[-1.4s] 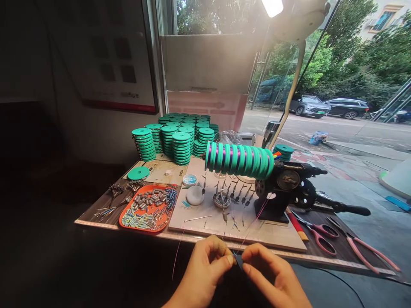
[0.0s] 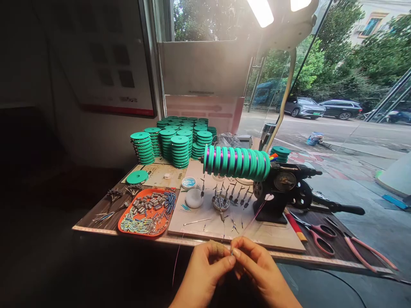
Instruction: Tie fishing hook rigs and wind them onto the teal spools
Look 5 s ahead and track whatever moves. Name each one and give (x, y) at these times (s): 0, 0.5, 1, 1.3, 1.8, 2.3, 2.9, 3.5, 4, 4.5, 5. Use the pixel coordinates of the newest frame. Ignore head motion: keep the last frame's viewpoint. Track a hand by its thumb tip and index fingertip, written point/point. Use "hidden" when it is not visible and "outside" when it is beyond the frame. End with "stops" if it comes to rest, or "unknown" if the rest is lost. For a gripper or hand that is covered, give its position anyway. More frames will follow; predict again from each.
left hand: (239, 255)/(235, 264) (239, 254)/(241, 269) (235, 253)/(239, 266) (235, 249)/(237, 266) (232, 249)/(231, 261) (233, 252)/(234, 263) (235, 254)/(236, 266) (231, 258)/(237, 265) (235, 256)/(237, 264) stops
right hand: (232, 249)/(232, 254) (233, 250)/(231, 254) (231, 247)/(231, 252) (231, 246)/(230, 250) (233, 246)/(228, 247) (234, 259)/(232, 251) (238, 263)/(231, 258) (239, 261)/(238, 260) (233, 249)/(232, 252) stops

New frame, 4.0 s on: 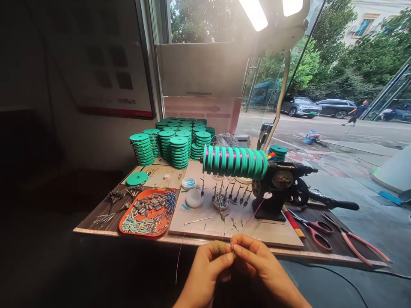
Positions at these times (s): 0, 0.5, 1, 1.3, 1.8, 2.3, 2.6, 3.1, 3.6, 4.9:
pink fishing line rig with small fittings: (232, 249) (232, 246) (232, 247) (232, 248) (232, 248) (230, 248) (229, 247) (234, 249) (234, 248) (239, 256)
right hand: (233, 246)/(232, 249) (233, 244)/(233, 249) (233, 245)/(232, 249) (233, 246)/(232, 249) (232, 246)/(232, 248) (233, 247)/(232, 250) (230, 245)/(230, 250) (240, 246)/(235, 249) (247, 242)/(238, 247) unknown

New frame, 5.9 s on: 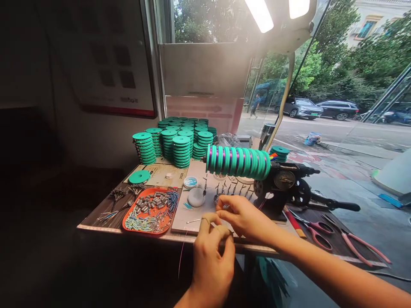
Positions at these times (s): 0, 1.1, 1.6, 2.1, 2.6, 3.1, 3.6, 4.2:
pink fishing line rig with small fittings: (231, 234) (244, 255) (231, 247) (233, 241) (234, 241) (241, 253) (246, 253) (247, 258)
left hand: (226, 237)/(236, 241) (244, 258)/(240, 261) (235, 244)/(233, 254) (230, 241)/(229, 250) (232, 244)/(237, 253) (244, 251)/(242, 258) (248, 251)/(245, 258) (250, 253)/(247, 257)
right hand: (220, 214)/(222, 220) (253, 266)/(244, 263) (228, 236)/(235, 248) (229, 224)/(230, 232) (233, 223)/(230, 225) (237, 262)/(235, 259) (258, 262)/(257, 262) (251, 269)/(246, 262)

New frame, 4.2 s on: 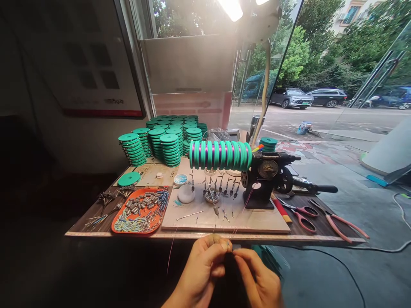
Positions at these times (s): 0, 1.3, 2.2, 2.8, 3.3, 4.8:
pink fishing line rig with small fittings: (231, 249) (215, 236) (229, 242) (231, 246) (212, 238) (225, 245)
left hand: (232, 245)/(230, 249) (219, 235)/(214, 244) (228, 244)/(227, 247) (234, 246)/(231, 251) (211, 247)/(221, 241) (225, 247)/(223, 245)
right hand: (236, 259)/(232, 252) (212, 227)/(218, 235) (247, 242)/(245, 246) (230, 252)/(226, 255) (215, 235)/(219, 249) (231, 262)/(227, 246)

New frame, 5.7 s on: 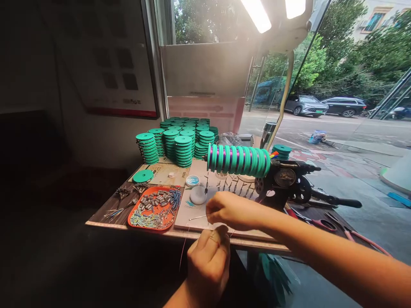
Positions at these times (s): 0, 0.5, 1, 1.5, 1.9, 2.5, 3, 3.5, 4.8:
pink fishing line rig with small fittings: (227, 233) (240, 251) (244, 254) (237, 246) (230, 239) (242, 254) (245, 252) (232, 241) (245, 253)
left hand: (224, 245)/(235, 238) (237, 248)/(233, 246) (247, 253)/(245, 255) (229, 253)/(240, 252) (229, 245)/(237, 248) (244, 252)/(242, 254) (248, 253)/(246, 257) (226, 250)/(237, 242) (245, 252)/(243, 253)
right hand: (211, 220)/(216, 226) (245, 263)/(242, 266) (241, 258)/(237, 261) (243, 254)/(251, 267) (217, 222)/(220, 227) (237, 263)/(234, 258) (243, 261)/(244, 272) (228, 228)/(230, 236) (244, 257)/(243, 263)

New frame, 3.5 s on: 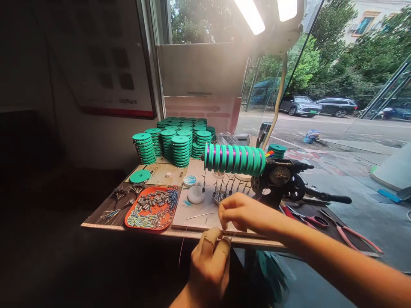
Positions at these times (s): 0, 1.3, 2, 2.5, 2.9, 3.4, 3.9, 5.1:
pink fishing line rig with small fittings: (229, 239) (242, 250) (228, 239) (234, 243) (238, 248) (230, 242) (226, 236) (238, 251)
left hand: (224, 248)/(235, 240) (242, 249)/(240, 250) (225, 253)/(237, 240) (231, 243)/(228, 242) (240, 249)/(238, 251) (227, 251)/(240, 248) (228, 240)/(224, 239) (242, 252)/(236, 256)
right hand: (225, 226)/(227, 233) (241, 254)/(240, 260) (221, 228)/(225, 234) (249, 243)/(248, 249) (234, 256)/(229, 257) (235, 249)/(234, 261) (230, 224)/(227, 231) (240, 262)/(244, 274)

